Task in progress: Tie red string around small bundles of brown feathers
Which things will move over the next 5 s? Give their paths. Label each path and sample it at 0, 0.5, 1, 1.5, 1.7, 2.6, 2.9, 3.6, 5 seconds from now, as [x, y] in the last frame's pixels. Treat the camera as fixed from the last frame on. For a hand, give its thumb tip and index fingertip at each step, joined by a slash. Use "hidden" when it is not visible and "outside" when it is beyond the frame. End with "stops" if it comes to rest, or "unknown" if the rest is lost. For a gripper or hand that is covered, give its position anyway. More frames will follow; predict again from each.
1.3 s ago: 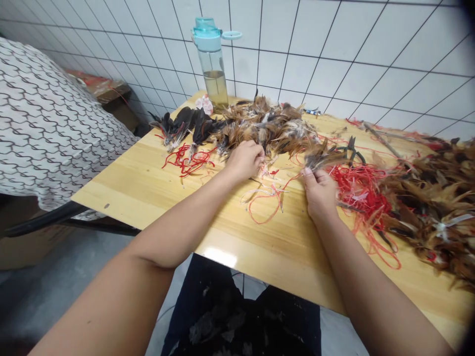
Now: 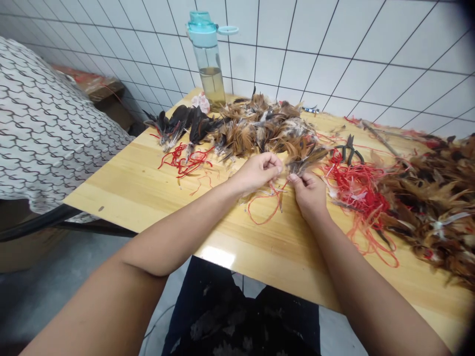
small bundle of brown feathers: [304, 161] [299, 164] [294, 163] [286, 163] [284, 165] [308, 157] [315, 156] [314, 157] [305, 158]
left hand: [283, 170]/[280, 170] [284, 178]/[282, 178] [289, 181]/[281, 177] [291, 188]/[283, 184] [289, 186]/[282, 183] [255, 158]/[263, 158] [262, 158]/[272, 155] [267, 150]/[263, 150] [271, 167]/[271, 171]
right hand: [290, 175]/[292, 185] [285, 178]/[291, 188] [283, 180]/[287, 189] [275, 186]/[278, 195] [274, 186]/[275, 192] [296, 168]/[294, 178] [306, 162]/[302, 174] [305, 163]/[299, 176] [293, 170]/[290, 180]

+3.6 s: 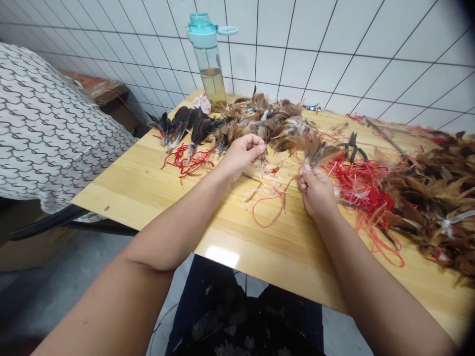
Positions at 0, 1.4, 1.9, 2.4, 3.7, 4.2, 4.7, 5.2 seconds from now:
small bundle of brown feathers: [315, 154] [306, 156] [301, 156] [298, 159] [328, 154] [329, 154] [319, 154] [308, 157]
left hand: [267, 148]/[263, 149] [272, 165]/[271, 169] [277, 162]/[278, 163] [282, 165]/[281, 167] [274, 180]/[283, 171] [283, 164]/[287, 164] [264, 154]/[268, 155] [291, 167]/[285, 167]
right hand: [306, 161]/[301, 174] [294, 168]/[291, 179] [289, 172]/[286, 180] [283, 175]/[288, 185] [312, 165]/[314, 173] [315, 163]/[310, 172] [303, 167]/[300, 176] [293, 170]/[292, 177]

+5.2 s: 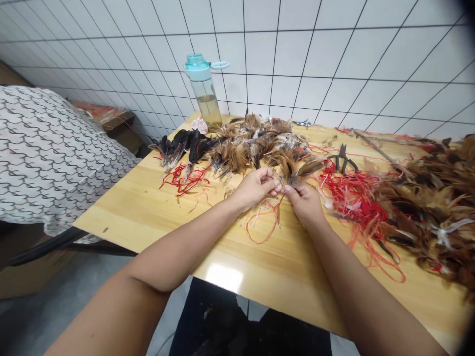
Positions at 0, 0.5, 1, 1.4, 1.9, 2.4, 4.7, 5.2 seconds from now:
small bundle of brown feathers: [297, 172] [292, 173] [287, 176] [283, 180] [277, 172] [278, 173] hidden [301, 166]
left hand: [281, 182]/[276, 183] [283, 187]/[276, 186] [287, 192]/[277, 190] [285, 202]/[283, 199] [285, 192]/[278, 195] [286, 194]/[279, 194] [265, 188]/[264, 190] [270, 182]/[268, 190]
right hand: [283, 185]/[284, 192] [278, 189]/[284, 199] [275, 193]/[281, 202] [277, 202]/[283, 212] [276, 197]/[276, 204] [272, 198]/[275, 205] unknown

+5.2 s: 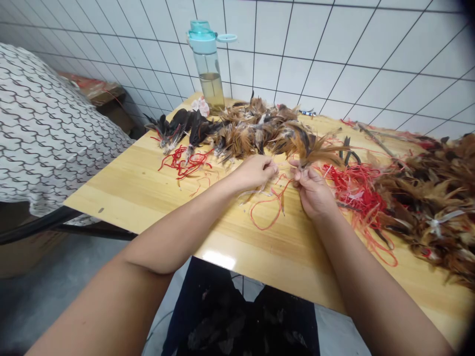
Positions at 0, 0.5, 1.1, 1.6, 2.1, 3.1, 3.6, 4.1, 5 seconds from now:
small bundle of brown feathers: [310, 152] [289, 162] [290, 178] [281, 171] [297, 158] [293, 157] [302, 156] [301, 156] [295, 156]
left hand: [276, 169]/[273, 177] [285, 183]/[280, 186] [289, 174]/[283, 180] [280, 172]/[278, 177] [294, 182]/[289, 185] [284, 170]/[282, 177] [295, 176]/[289, 180] [296, 168]/[289, 171] [293, 165]/[284, 165]
right hand: [296, 171]/[300, 179] [289, 172]/[289, 182] [297, 182]/[289, 183] [285, 176]/[287, 189] [295, 169]/[296, 181] [286, 179]/[291, 185] [289, 174]/[295, 180] [283, 177]/[289, 182] [289, 181]/[296, 191]

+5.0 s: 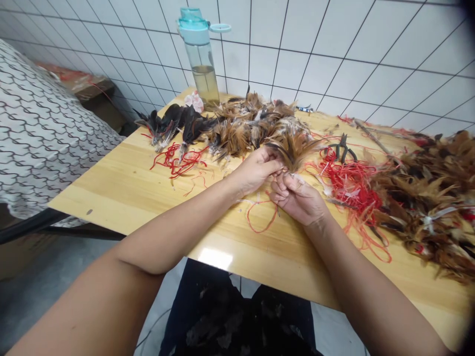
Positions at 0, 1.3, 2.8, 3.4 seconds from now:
left hand: [290, 163]/[281, 163] [280, 170]/[283, 174] [275, 169]/[274, 171] [274, 172]/[273, 173]
right hand: [286, 180]/[293, 190] [284, 167]/[292, 181] [288, 170]/[288, 184] [300, 161]/[300, 176]

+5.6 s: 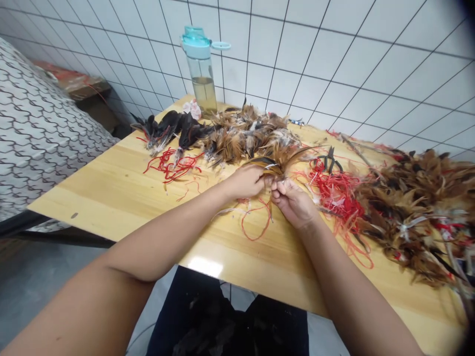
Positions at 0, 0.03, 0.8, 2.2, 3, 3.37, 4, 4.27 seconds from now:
small bundle of brown feathers: [281, 164] [282, 163] [289, 160] [291, 169] [292, 173] [290, 173] [277, 174] [277, 180]
looped red string: [256, 221] [256, 221] [253, 221] [252, 221] [253, 220] [253, 221] [276, 208] [271, 218]
left hand: [267, 178]/[270, 182] [267, 178]/[270, 182] [278, 181]/[277, 183] [282, 182]/[282, 177] [284, 189]/[283, 183] [287, 189]/[281, 187] [277, 178]/[271, 178] [277, 187]/[273, 187]
right hand: [276, 185]/[284, 192] [277, 184]/[284, 191] [273, 184]/[277, 185] [280, 184]/[286, 197] [279, 188]/[278, 204] [277, 189]/[274, 203] [275, 182]/[279, 186] [276, 184]/[276, 181]

